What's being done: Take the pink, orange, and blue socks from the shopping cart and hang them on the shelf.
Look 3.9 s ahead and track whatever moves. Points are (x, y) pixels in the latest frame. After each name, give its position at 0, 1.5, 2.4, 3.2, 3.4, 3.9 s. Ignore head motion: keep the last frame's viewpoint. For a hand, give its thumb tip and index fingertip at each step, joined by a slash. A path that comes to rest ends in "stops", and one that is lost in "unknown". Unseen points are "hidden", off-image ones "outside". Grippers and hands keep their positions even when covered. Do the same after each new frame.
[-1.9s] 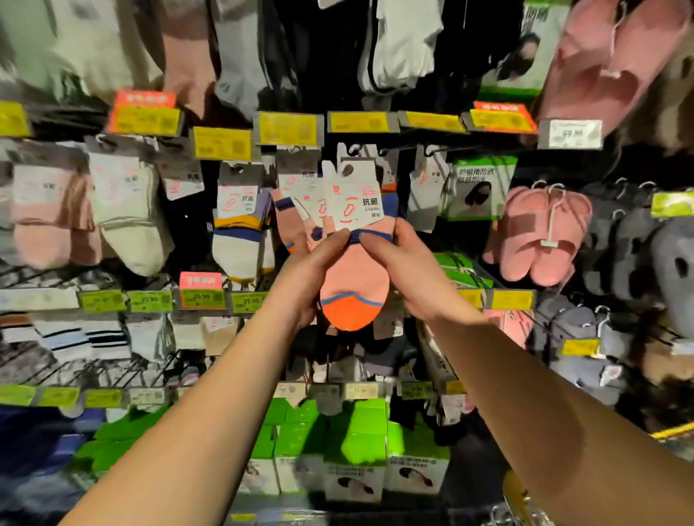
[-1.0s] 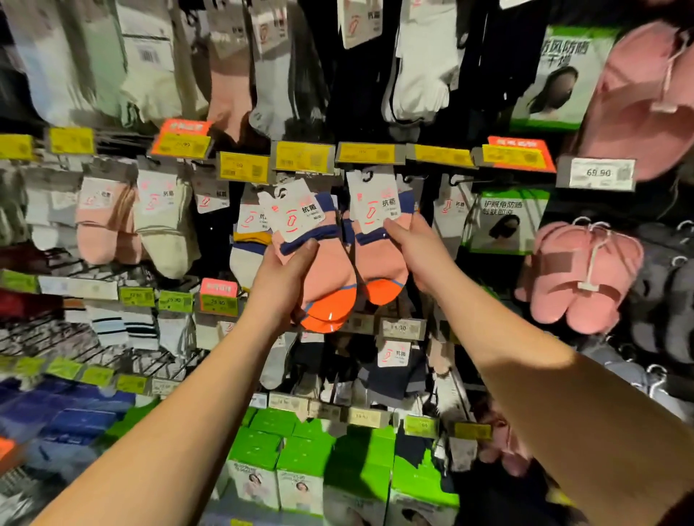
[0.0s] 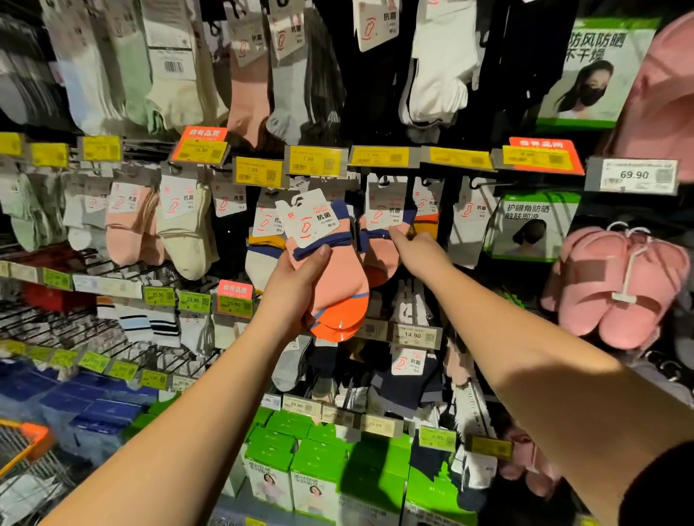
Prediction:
pink socks with orange toe and blue cuff: (329, 265) (320, 276) (331, 274) (326, 287) (337, 295) (364, 288)
left hand: (330, 248)/(323, 241) (308, 239)/(306, 253) (316, 235)/(317, 250) (309, 252)/(311, 259) (326, 265)/(316, 267) (312, 262)/(316, 271)
right hand: (393, 224)/(418, 239) (398, 211)/(399, 208) (407, 221)/(412, 217) (372, 240)/(364, 253) (347, 267)/(343, 278) (377, 268)/(374, 259)

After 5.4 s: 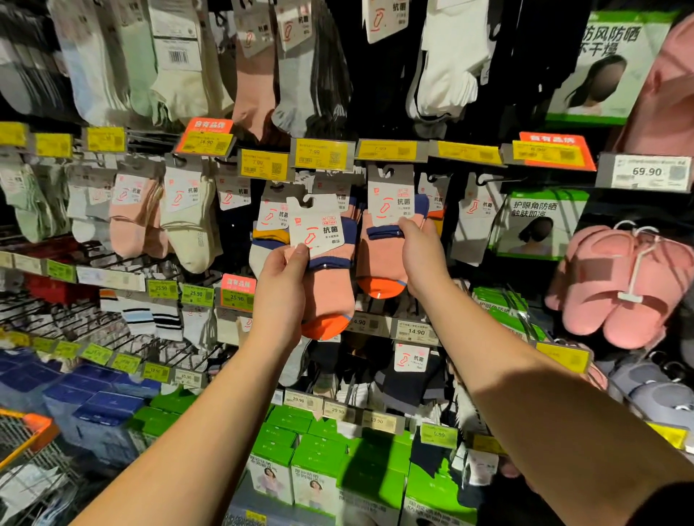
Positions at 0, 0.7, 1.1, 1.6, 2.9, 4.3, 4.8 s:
pink socks with orange toe and blue cuff: (324, 268) (334, 270) (343, 272) (388, 251) (385, 228) hidden hidden
left hand: (304, 241)/(310, 250) (312, 242)/(319, 251) (324, 247)/(329, 254) (373, 241)/(375, 244) (381, 253)/(373, 243) outside outside
right hand: (404, 221)/(403, 222) (403, 220)/(403, 230) (417, 241)/(421, 252) (398, 236)/(394, 235) (397, 212)/(415, 226) outside outside

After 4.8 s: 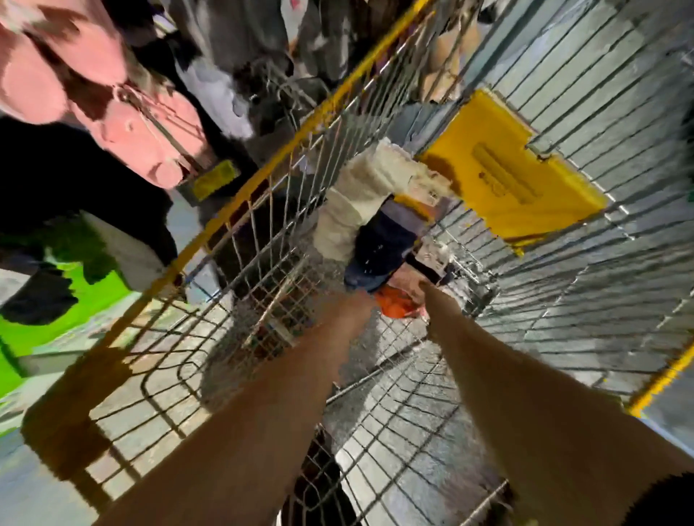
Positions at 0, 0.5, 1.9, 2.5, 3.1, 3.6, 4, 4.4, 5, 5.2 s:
left hand: (370, 298)/(371, 306) (389, 297)/(393, 303) unknown
right hand: (420, 286)/(415, 298) (412, 276)/(406, 283) unknown

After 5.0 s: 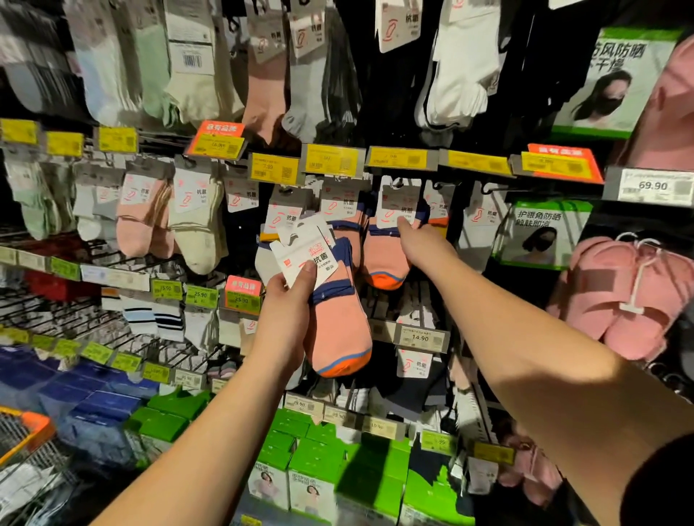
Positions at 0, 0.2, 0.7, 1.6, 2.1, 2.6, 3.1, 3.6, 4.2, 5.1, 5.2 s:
pink socks with orange toe and blue cuff: (330, 300) (333, 305) (350, 318) (394, 231) (391, 240) (391, 235) (399, 230) (399, 230) hidden hidden hidden
pink socks with orange toe and blue cuff: hidden hidden hidden (324, 292) (316, 290) (324, 289) (351, 305) (369, 312) (398, 234) stops
left hand: (309, 263)/(310, 267) (316, 263)/(312, 269) (330, 276)/(318, 278) (304, 268)/(293, 266) (293, 267)/(284, 265) (304, 265)/(297, 263) (343, 290)/(327, 279) (316, 289)/(312, 281) (303, 281)/(304, 269) (312, 276)/(313, 269) (312, 276)/(314, 270)
right hand: (402, 215)/(421, 232) (414, 221)/(421, 237) (349, 294)/(356, 283) (408, 204)/(414, 207) (411, 218)/(425, 224) (407, 223)/(429, 231) (368, 285)/(373, 287) (388, 298)/(388, 286) (415, 216)/(419, 214) (406, 222)/(428, 243) (412, 227)/(428, 248)

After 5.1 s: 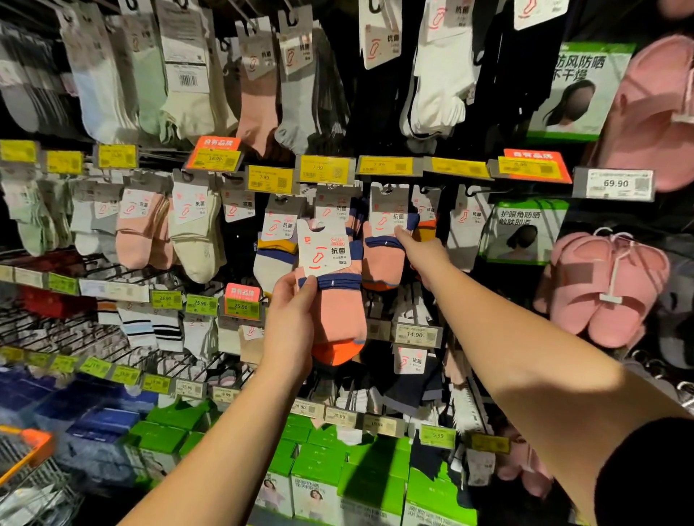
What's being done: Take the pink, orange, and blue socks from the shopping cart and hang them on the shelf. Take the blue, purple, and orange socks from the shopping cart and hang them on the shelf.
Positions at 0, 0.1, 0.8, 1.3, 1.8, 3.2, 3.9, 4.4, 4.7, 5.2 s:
pink socks with orange toe and blue cuff: (334, 290) (335, 290) (382, 254) (388, 238) (382, 240) hidden hidden hidden hidden hidden
left hand: (311, 278)/(311, 271) (311, 278)/(313, 272) (367, 241)/(375, 242) (372, 220)/(373, 227) (365, 241)/(362, 232) outside outside outside outside outside
right hand: (396, 224)/(418, 244) (403, 229)/(418, 249) (394, 235)/(390, 238) (401, 216)/(399, 220) (394, 222)/(402, 241) outside outside outside outside outside

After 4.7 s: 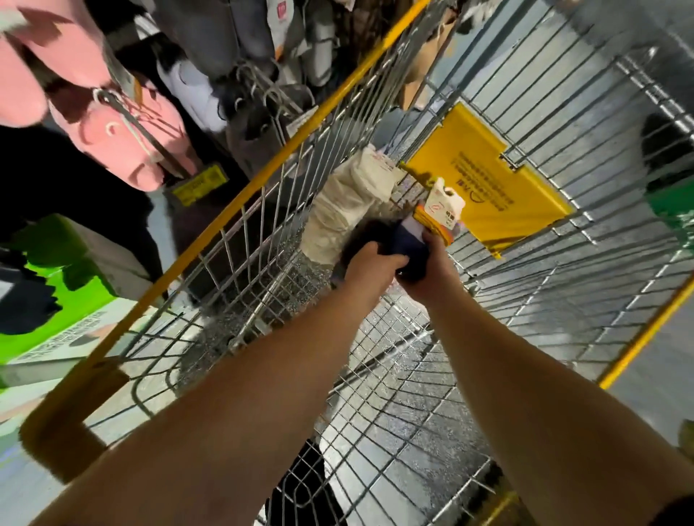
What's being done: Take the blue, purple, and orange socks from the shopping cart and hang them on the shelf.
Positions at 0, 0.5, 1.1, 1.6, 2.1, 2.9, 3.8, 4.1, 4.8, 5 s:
purple and blue socks with orange cuff: (425, 230) (529, 259) hidden hidden hidden hidden hidden hidden hidden hidden
bunch of purple and blue socks with orange cuffs: (412, 233) (490, 260) hidden hidden hidden hidden hidden hidden hidden hidden
left hand: (405, 256)/(390, 251) (485, 262)/(490, 306) unknown
right hand: (422, 235)/(401, 234) (511, 270)/(475, 271) unknown

